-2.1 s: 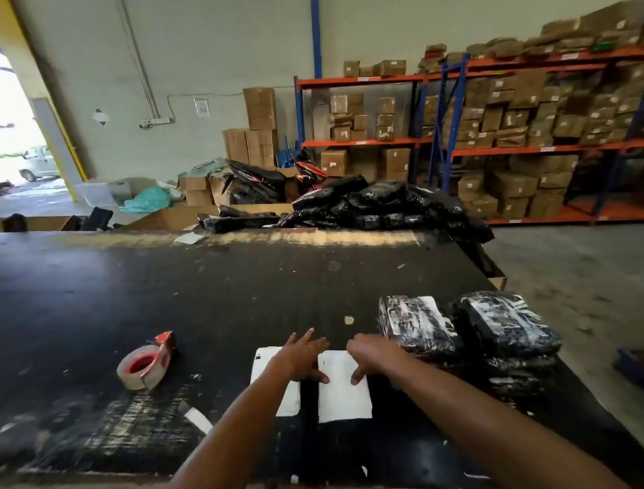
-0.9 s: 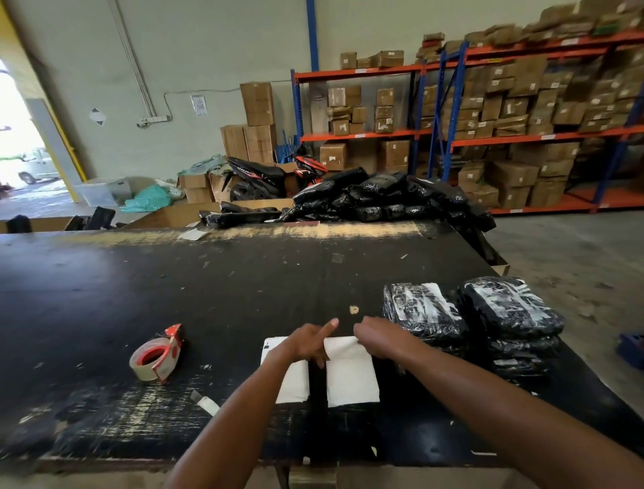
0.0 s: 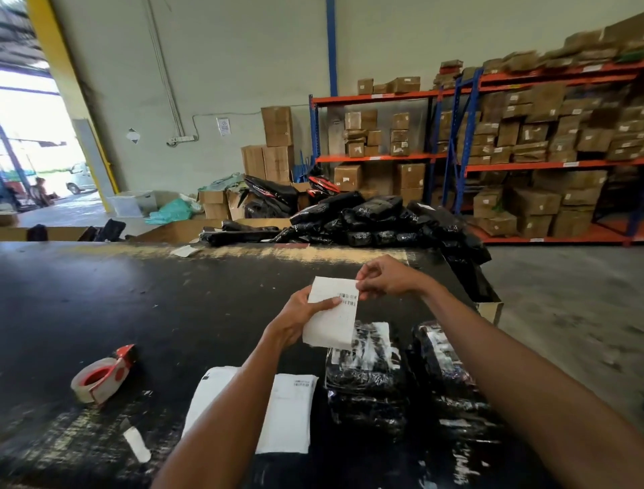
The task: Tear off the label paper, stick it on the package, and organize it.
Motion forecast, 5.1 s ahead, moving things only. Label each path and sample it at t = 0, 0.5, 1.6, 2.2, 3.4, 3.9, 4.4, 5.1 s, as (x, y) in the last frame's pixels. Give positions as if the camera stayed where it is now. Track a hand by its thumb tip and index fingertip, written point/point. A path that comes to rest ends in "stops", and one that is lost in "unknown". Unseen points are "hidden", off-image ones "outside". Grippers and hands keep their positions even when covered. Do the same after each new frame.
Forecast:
white shipping label: (331, 313) (323, 304) (354, 300) (367, 289) (363, 342) (362, 345) stops
left hand: (341, 304)/(336, 292) (331, 298)/(325, 285) (338, 263)/(342, 276) (339, 258)/(344, 271) (340, 329)/(337, 339) (338, 332)/(335, 341) (336, 349)/(332, 364) (334, 432)/(326, 448)
right hand: (359, 288)/(360, 285) (355, 280)/(353, 283) (345, 266)/(347, 270) (344, 285)/(351, 278) (380, 332)/(391, 340) (374, 317)/(387, 314) (350, 333)/(356, 314) (341, 347)/(356, 315)

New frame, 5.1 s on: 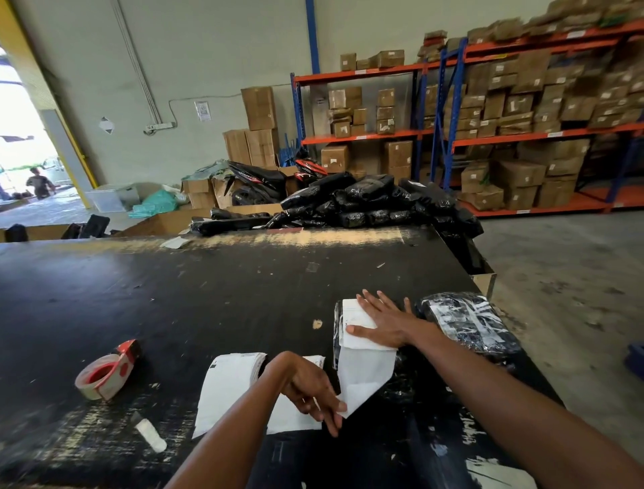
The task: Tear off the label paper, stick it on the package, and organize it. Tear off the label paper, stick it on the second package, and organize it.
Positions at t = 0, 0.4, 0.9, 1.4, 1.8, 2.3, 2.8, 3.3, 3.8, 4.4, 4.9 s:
white shipping label: (364, 325) (366, 324) (368, 318) (365, 282) (364, 267) (362, 297) stops
black plastic-wrapped package: (370, 338) (370, 338) (370, 329) (370, 291) (366, 274) (362, 301) (362, 295) (365, 299) stops
translucent label backing paper: (362, 379) (353, 421) (354, 438) stops
left hand: (348, 406)/(341, 422) (319, 398)/(300, 407) (348, 303)/(351, 320) (350, 271)/(359, 282) (345, 254)/(351, 268) (349, 293)/(355, 299) (347, 295)/(351, 304) (348, 312)/(351, 323) (342, 322)/(343, 336) (291, 382)/(287, 356) (291, 373)/(289, 361)
right hand: (348, 326)/(360, 293) (356, 319)/(382, 288) (389, 308)/(391, 313) (387, 273)/(387, 278) (381, 266)/(381, 269) (375, 292)/(380, 289) (379, 289)/(379, 295) (383, 310)/(381, 317) (380, 321)/(380, 318) (299, 404)/(317, 371) (306, 369)/(316, 366)

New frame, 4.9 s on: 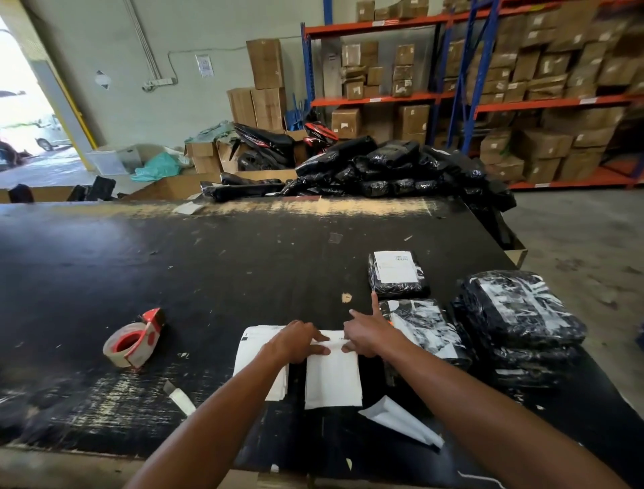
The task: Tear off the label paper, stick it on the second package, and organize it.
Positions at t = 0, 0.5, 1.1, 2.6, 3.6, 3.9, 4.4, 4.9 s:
white shipping label: (333, 369) (345, 295) (381, 282) (417, 267) (426, 289) (416, 316) (413, 328) (415, 327)
left hand: (328, 349)/(324, 336) (348, 280)/(349, 277) (394, 269)/(389, 259) (398, 250)/(406, 266) (408, 262)/(397, 261) (405, 304)/(402, 307) (400, 314)/(395, 326) (399, 314)/(391, 326)
right hand: (343, 345)/(353, 342) (361, 298)/(362, 266) (422, 254)/(420, 259) (420, 243)/(427, 246) (424, 287)/(424, 292) (437, 299)/(443, 307) (442, 309)/(444, 312) (444, 310)/(443, 311)

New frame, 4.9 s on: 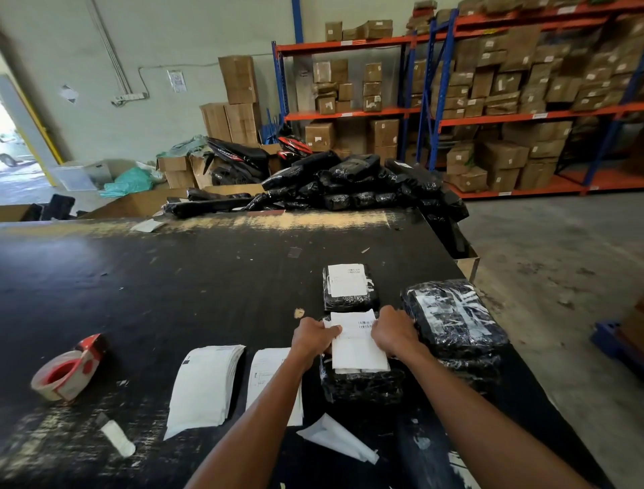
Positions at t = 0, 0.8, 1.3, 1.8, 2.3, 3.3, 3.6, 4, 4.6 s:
white shipping label: (357, 341) (355, 346) (356, 344) (356, 343) (358, 343) (346, 252) (348, 252) (346, 266) (347, 265)
black plastic-wrapped package: (361, 356) (361, 356) (361, 356) (361, 356) (359, 356) (346, 260) (349, 259) (347, 271) (347, 270)
left hand: (340, 329)/(330, 341) (332, 357)/(328, 377) unknown
right hand: (382, 323)/(382, 324) (344, 330)/(346, 309) (340, 336)/(346, 309) (360, 324)/(374, 304) (368, 336)/(391, 329) (364, 255)/(377, 253) (366, 256)/(370, 260) (366, 271)/(372, 275) (364, 267)/(377, 267)

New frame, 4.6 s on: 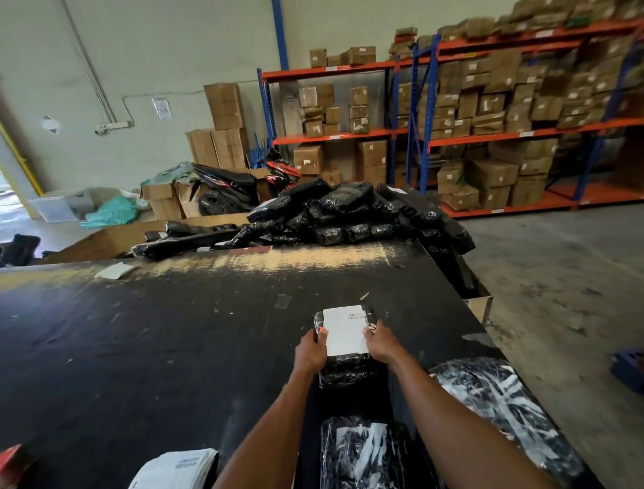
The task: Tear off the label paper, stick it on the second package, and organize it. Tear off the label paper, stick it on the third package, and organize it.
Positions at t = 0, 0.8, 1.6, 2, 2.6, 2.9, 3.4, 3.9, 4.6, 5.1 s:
white shipping label: outside outside outside (258, 458) (266, 433) (274, 432) (275, 431) (271, 430) (340, 418) (335, 396)
left hand: (323, 329)/(323, 338) (260, 407)/(272, 401) outside/(245, 470) (239, 457)/(245, 449) (269, 437)/(264, 412) (280, 429)/(273, 410) (283, 429)/(276, 409) (279, 428)/(273, 408) (290, 396)/(274, 401) (307, 394)/(316, 416)
right hand: (366, 329)/(381, 325) (295, 391)/(300, 387) outside/(264, 471) (251, 482)/(260, 418) (300, 411)/(301, 415) (315, 406)/(315, 408) (316, 406)/(318, 410) (314, 406)/(313, 411) (304, 401)/(307, 410) (332, 378)/(338, 384)

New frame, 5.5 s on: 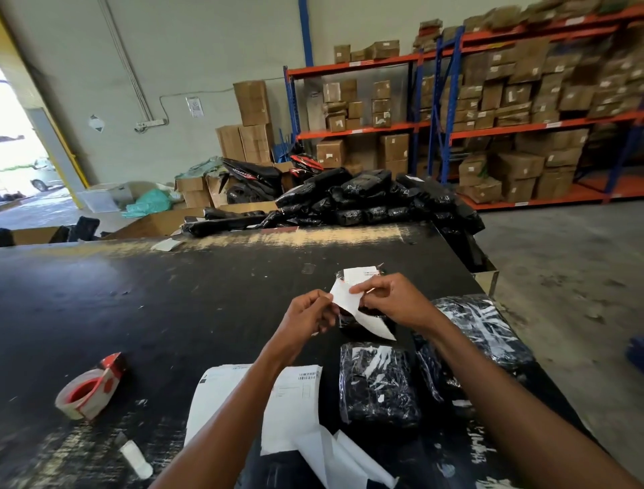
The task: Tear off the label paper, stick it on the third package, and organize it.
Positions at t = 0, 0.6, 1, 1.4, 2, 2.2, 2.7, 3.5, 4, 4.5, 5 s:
white shipping label: (359, 312) (364, 318) (368, 371) (373, 373) (374, 373) stops
translucent label backing paper: hidden hidden hidden hidden hidden hidden hidden (364, 428) (341, 451) (324, 483) (324, 483)
left hand: (332, 296)/(337, 310) (336, 303)/(331, 301) (349, 357)/(346, 372) (358, 360)/(349, 378) (359, 358)/(351, 371) (360, 360)/(350, 371) (345, 355)/(346, 376) (349, 466)/(340, 476) (302, 473)/(292, 453) (310, 421)/(304, 413) (279, 413)/(276, 365)
right hand: (362, 302)/(352, 294) (364, 327)/(358, 319) (395, 360)/(402, 375) (402, 370)/(404, 382) (403, 368)/(407, 377) (406, 371)/(406, 370) (360, 359)/(366, 341) (352, 370)/(365, 343) (345, 392)/(365, 344) (342, 388)/(364, 336) (292, 422)/(304, 364)

